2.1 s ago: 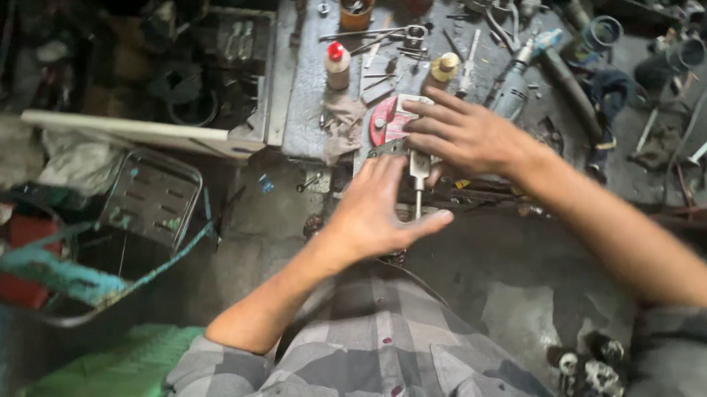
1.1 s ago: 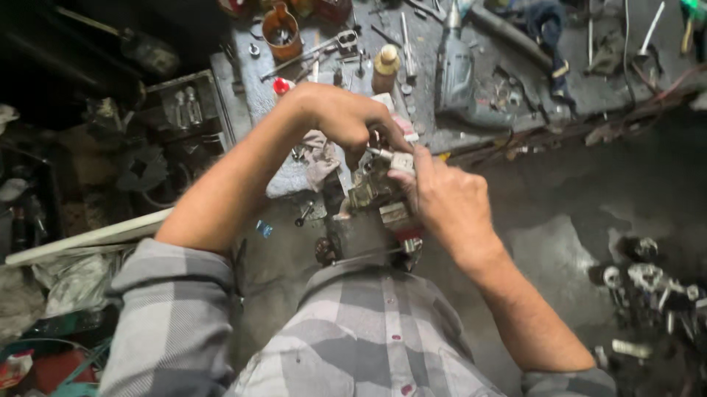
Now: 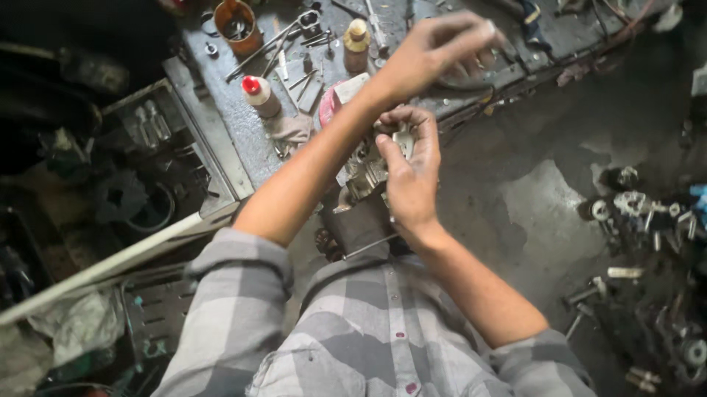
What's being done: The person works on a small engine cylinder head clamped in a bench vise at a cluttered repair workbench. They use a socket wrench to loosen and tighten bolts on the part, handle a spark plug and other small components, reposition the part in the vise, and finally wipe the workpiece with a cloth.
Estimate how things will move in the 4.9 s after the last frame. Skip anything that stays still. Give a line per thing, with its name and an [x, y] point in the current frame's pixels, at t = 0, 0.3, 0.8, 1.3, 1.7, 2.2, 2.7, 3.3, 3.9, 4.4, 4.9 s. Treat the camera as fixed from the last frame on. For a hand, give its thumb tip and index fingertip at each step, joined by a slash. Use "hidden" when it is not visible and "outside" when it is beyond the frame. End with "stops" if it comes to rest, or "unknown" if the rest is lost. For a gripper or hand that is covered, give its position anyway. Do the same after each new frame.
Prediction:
silver T-handle tap wrench: [402, 139] [397, 152] [384, 161] [371, 161] [375, 159] [374, 139] [393, 153] [383, 147] [377, 145] [377, 138] [388, 145]
left hand: [485, 25]/[500, 37] [412, 190]/[381, 139] [351, 173]/[393, 151] [331, 165]/[374, 159] [344, 56]/[344, 49] [356, 47]/[354, 33] [404, 190]/[386, 150] [335, 149]/[387, 134] [359, 63]/[357, 51] [337, 52]/[332, 30] [409, 182]/[374, 150]
right hand: [376, 139]/[386, 117] [401, 154]/[392, 123] [376, 177]/[402, 154] [361, 173]/[392, 164] [362, 167]/[346, 127] [376, 145]/[365, 123] [397, 169]/[375, 129] [368, 158]/[397, 139] [370, 151]/[352, 116] [376, 143]/[364, 125] [394, 150]/[371, 122]

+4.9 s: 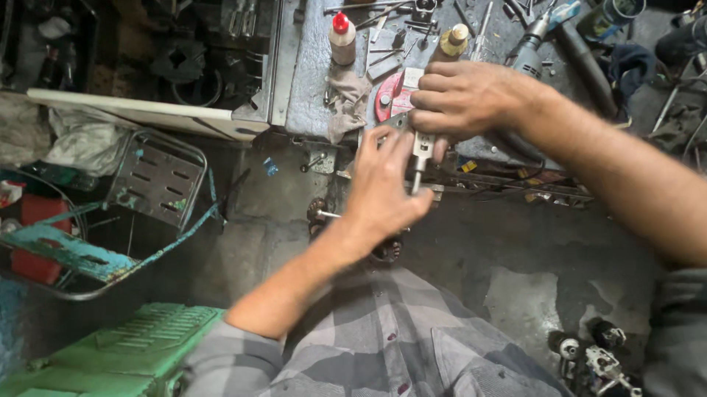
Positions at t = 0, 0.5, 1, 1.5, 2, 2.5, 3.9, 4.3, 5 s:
silver T-handle tap wrench: [424, 144] [417, 139] [418, 139] [414, 130] [422, 124] [426, 124] [428, 140] [430, 134] [430, 133]
left hand: [420, 187]/[410, 140] [384, 159]/[421, 125] [370, 129]/[434, 135] [439, 82]/[468, 59] [485, 44]/[502, 47] [456, 174]/[402, 114] [392, 115]/[439, 151] [472, 56]/[476, 50] [419, 91]/[405, 61]
right hand: [427, 154]/[424, 115] [411, 150]/[442, 122] [401, 142]/[443, 152] [411, 140]/[421, 110] [413, 128]/[417, 109] [433, 136]/[394, 97] [409, 137]/[438, 157] [408, 137]/[414, 96] [429, 137]/[429, 102]

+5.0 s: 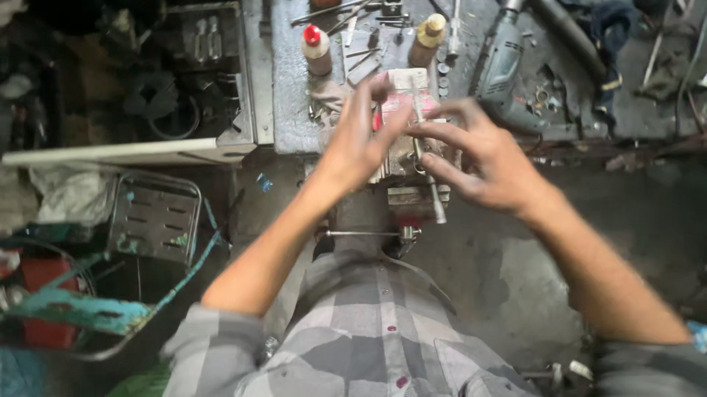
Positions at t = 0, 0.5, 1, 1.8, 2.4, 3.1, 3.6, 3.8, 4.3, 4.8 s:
silver T-handle tap wrench: [426, 154] [420, 150] [412, 153] [420, 155] [411, 157] [420, 152] [412, 138] [406, 138] [405, 138] [416, 153]
left hand: [407, 112]/[384, 79] [424, 189]/[411, 158] [387, 175]/[412, 137] [375, 154]/[438, 151] [404, 126]/[447, 181] [410, 176]/[383, 133] [369, 182]/[372, 173] [364, 97]/[377, 91] [483, 217]/[439, 174] [439, 226]/[463, 206]
right hand: [427, 159]/[420, 123] [423, 166]/[411, 122] [409, 167]/[422, 124] [403, 163]/[444, 151] [437, 163]/[387, 117] [420, 122]/[439, 146] [423, 66]/[414, 82] [433, 184]/[434, 169] [350, 83]/[344, 86] [393, 209]/[401, 202]

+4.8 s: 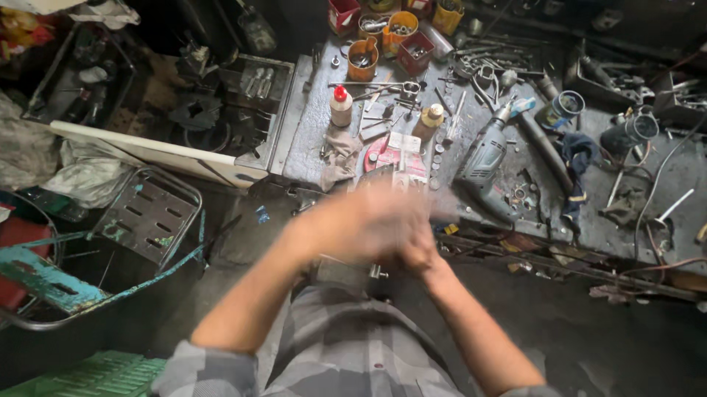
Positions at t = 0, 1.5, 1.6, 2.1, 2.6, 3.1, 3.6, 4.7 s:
left hand: [405, 238]/[426, 226] [282, 224]/[293, 225] [260, 222]/[272, 224] [296, 234]/[307, 236] [290, 243]/[302, 244] [329, 213]/[331, 201] [395, 205]/[398, 188] [393, 201]/[397, 184]
right hand: [375, 230]/[383, 227] [294, 235]/[301, 219] [317, 280]/[344, 268] [366, 234]/[380, 218] [385, 238]/[422, 235] [436, 190]/[462, 184] [393, 197]/[400, 162] [428, 181]/[427, 180]

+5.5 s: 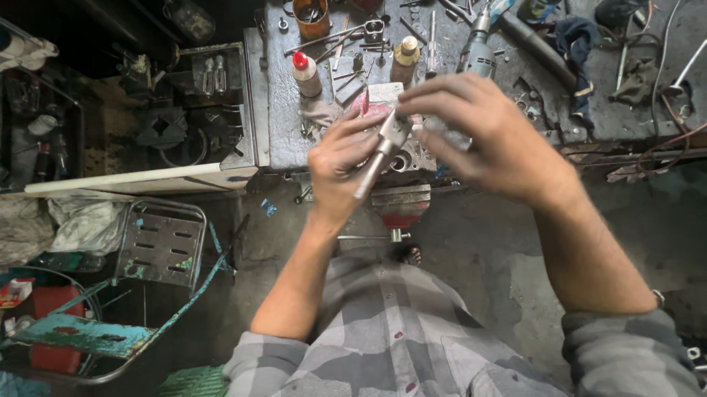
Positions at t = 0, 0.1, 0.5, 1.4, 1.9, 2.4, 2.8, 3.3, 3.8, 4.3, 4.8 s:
silver T-handle tap wrench: [393, 131] [382, 146] [358, 229] [275, 199] [287, 187] [342, 186] [384, 157] [408, 163] [418, 157] [428, 165] [430, 177]
left hand: [391, 154]/[392, 134] [379, 170]/[380, 149] [355, 238]/[356, 217] [258, 188]/[274, 213] [274, 179]/[290, 202] [336, 187]/[351, 185] [381, 156]/[388, 159] [400, 171]/[417, 150] [403, 178]/[430, 177] [418, 199]/[415, 123] [392, 140]/[397, 139]
right hand: [419, 140]/[403, 117] [411, 165]/[396, 132] [373, 238]/[367, 213] [347, 264]/[344, 255] [372, 285]/[371, 275] [440, 278]/[438, 270] [500, 269]/[494, 264] [517, 211]/[516, 205] [425, 198]/[433, 219] [464, 155]/[469, 153] [463, 199]/[465, 205]

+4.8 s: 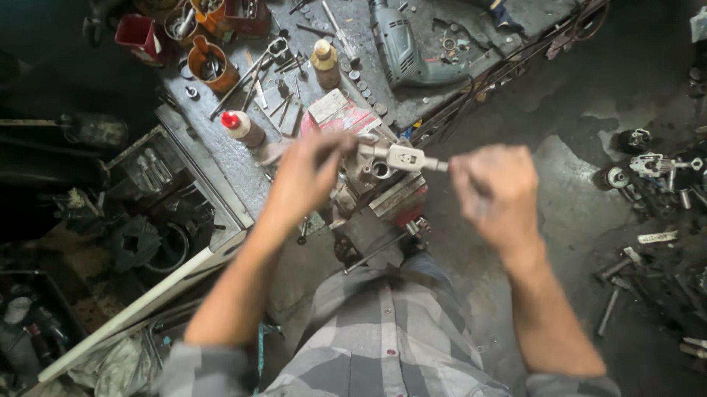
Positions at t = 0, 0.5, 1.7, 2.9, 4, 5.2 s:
silver T-handle tap wrench: [405, 159] [395, 159] [396, 151] [404, 162] [406, 171] [393, 151]
left hand: [352, 144]/[355, 140] [386, 124]/[393, 102] [372, 112]/[386, 110] [366, 158]/[381, 147] [464, 136]/[450, 122] [372, 163]/[363, 115]
right hand: [446, 163]/[451, 167] [408, 163]/[421, 176] [412, 197]/[421, 206] [441, 163]/[442, 157] [402, 186]/[406, 140] [410, 157]/[384, 128]

